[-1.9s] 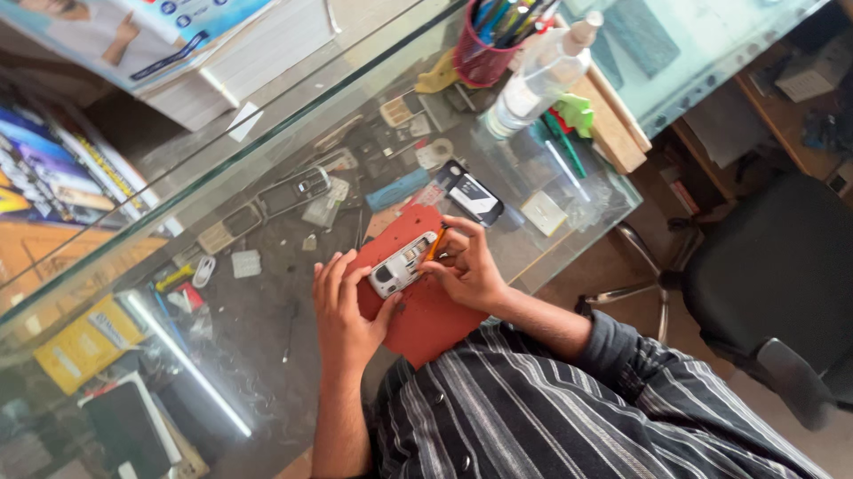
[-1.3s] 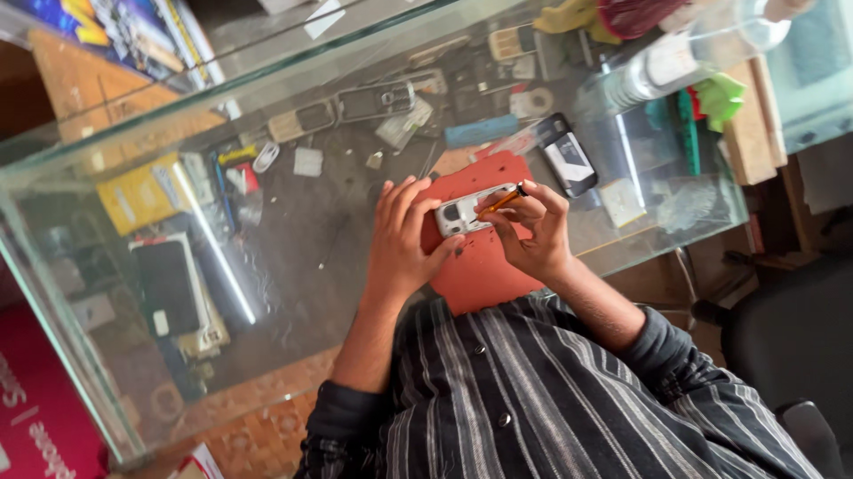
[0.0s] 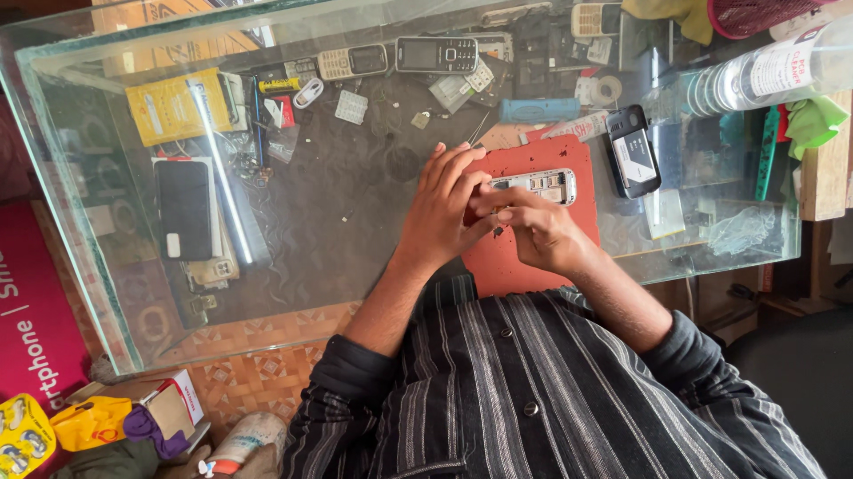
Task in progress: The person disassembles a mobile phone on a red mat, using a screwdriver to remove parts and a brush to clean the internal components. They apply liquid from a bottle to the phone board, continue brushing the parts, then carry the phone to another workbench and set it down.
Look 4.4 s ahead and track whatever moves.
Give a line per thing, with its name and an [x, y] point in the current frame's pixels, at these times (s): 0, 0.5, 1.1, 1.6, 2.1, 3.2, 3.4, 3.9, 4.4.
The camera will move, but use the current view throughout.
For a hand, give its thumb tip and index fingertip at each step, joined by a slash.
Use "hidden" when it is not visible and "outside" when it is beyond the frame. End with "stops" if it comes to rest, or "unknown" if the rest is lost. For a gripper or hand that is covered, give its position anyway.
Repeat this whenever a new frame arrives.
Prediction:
small orange screwdriver: [496, 213] [508, 197] [525, 188] [540, 180] [555, 201] [548, 210] [538, 213] stops
right hand: [504, 220]/[502, 217] [497, 200]/[521, 177] [503, 207]/[511, 193] [532, 192]/[565, 162] [545, 210]/[584, 194] [531, 204]/[554, 194] [550, 221]/[551, 219] [526, 217]/[548, 205] [529, 205]/[545, 193]

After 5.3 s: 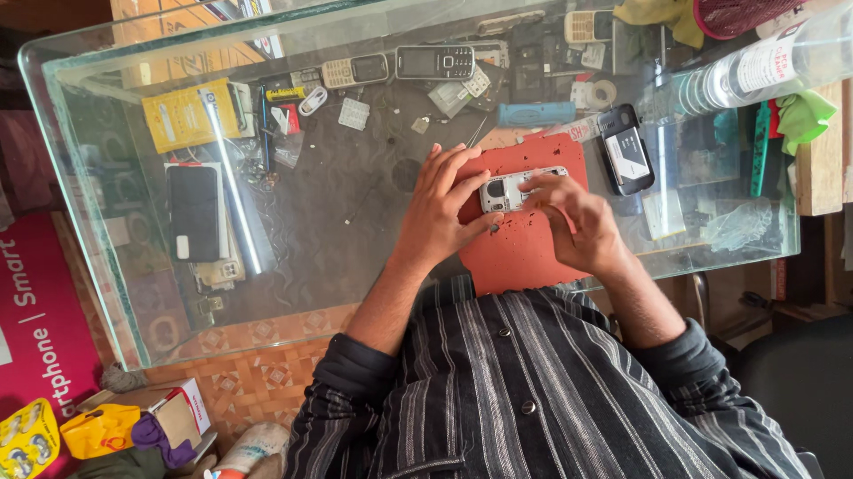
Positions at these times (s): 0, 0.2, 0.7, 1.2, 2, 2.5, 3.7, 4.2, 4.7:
small orange screwdriver: [545, 203] [548, 202] [546, 165] [496, 181] [498, 175] [499, 172] hidden [507, 172] [496, 175]
right hand: [543, 204]/[541, 193] [533, 201]/[562, 175] [538, 181]/[582, 142] [495, 188]/[509, 169] [502, 198]/[493, 194] [489, 179]/[499, 149] [512, 205]/[511, 194] [509, 181]/[527, 158] [493, 183]/[508, 163]

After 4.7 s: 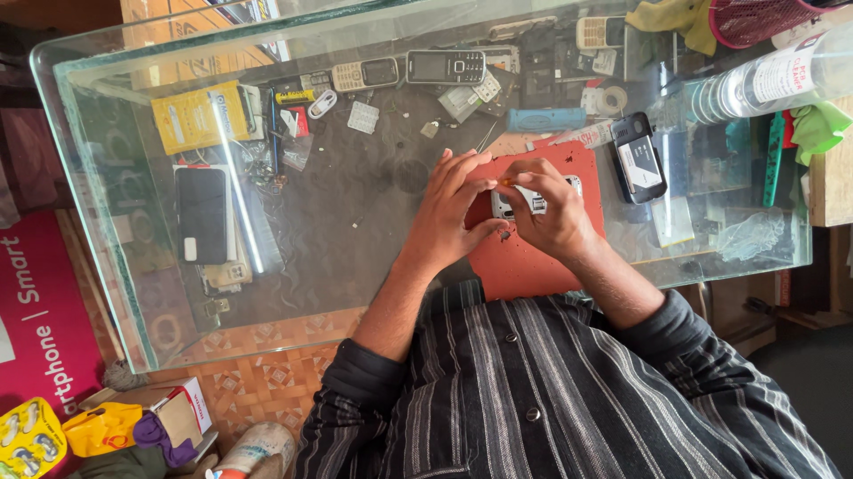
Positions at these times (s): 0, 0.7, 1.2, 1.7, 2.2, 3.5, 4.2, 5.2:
small orange screwdriver: [507, 181] hidden hidden [538, 170] [511, 212] [488, 245] [500, 229] [503, 220]
left hand: [510, 227]/[493, 181] [502, 227]/[494, 180] [506, 226]/[490, 177] [508, 227]/[493, 181] [503, 224]/[496, 179] [496, 219]/[492, 181] [493, 221]/[490, 183] [488, 226]/[491, 184]
right hand: [502, 189]/[520, 170] [501, 202]/[509, 190] [507, 191]/[499, 179] [532, 181]/[562, 156] [510, 224]/[528, 197] [492, 258]/[487, 261] [501, 234]/[488, 234] [490, 224]/[500, 207]

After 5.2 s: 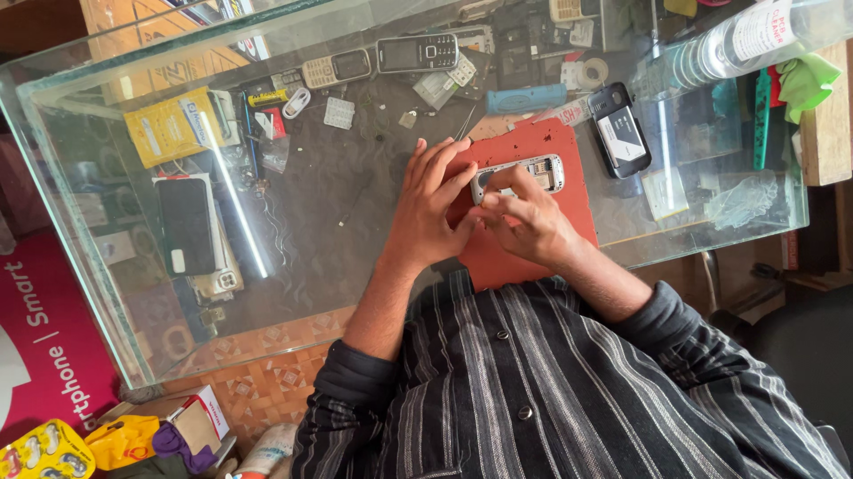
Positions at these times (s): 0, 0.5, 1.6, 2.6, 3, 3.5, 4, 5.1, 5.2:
small orange screwdriver: [486, 206] [489, 200] [526, 181] [555, 150] [539, 156] [525, 166] [520, 172] [523, 164] [532, 155]
left hand: [475, 213]/[474, 170] [484, 208]/[476, 167] [494, 209]/[474, 166] [489, 209]/[474, 171] stops
right hand: [475, 211]/[481, 193] [480, 210]/[496, 183] [520, 188]/[560, 169] [547, 162]/[585, 138] [534, 166]/[562, 141] [520, 167]/[533, 161] [514, 182]/[531, 170] [525, 172]/[543, 152] [523, 156]/[551, 130]

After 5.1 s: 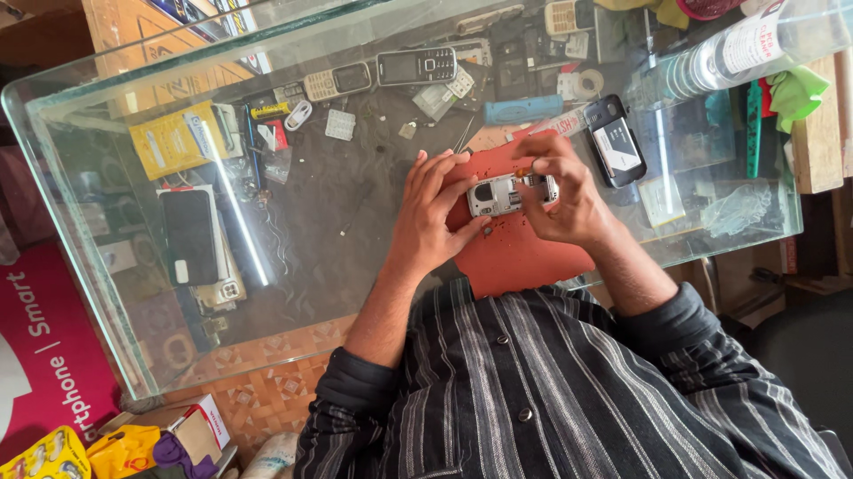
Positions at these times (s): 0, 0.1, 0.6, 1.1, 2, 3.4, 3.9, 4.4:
small orange screwdriver: [521, 174] [530, 165] [521, 166] [526, 167] [581, 186] [568, 190] [573, 184] [579, 179]
left hand: [485, 220]/[472, 183] [485, 219]/[473, 182] [485, 219]/[474, 181] [493, 205]/[476, 167] [504, 180]/[503, 177] [504, 183]/[503, 178] [527, 211]/[517, 168] [525, 211]/[516, 170]
right hand: [523, 181]/[541, 162] [521, 165]/[548, 141] [517, 181]/[529, 154] [531, 171]/[544, 148] [569, 189]/[605, 174] [551, 194]/[589, 177] [567, 198]/[572, 186] [558, 185]/[602, 156]

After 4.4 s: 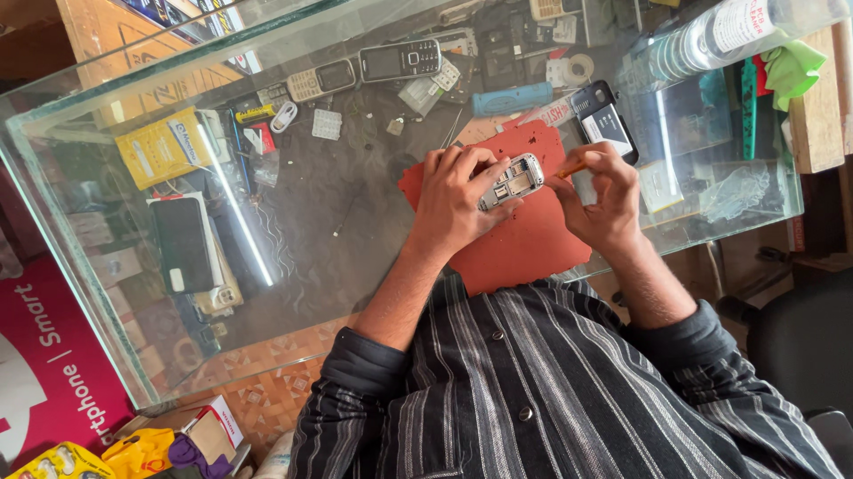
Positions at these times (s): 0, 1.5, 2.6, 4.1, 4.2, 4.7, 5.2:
small orange screwdriver: [570, 169] [543, 157] [549, 156] [516, 238] [516, 238] [522, 233] [600, 197]
left hand: [519, 203]/[507, 162] [522, 211]/[510, 169] [521, 209]/[509, 169] [518, 209]/[510, 168] [520, 210]/[511, 165] [508, 211]/[506, 166] [494, 183]/[496, 155]
right hand: [550, 175]/[592, 145] [535, 155]/[558, 142] [541, 163]/[561, 142] [544, 189]/[536, 158] [548, 190]/[546, 159] [508, 243]/[540, 247] [598, 209]/[611, 217]

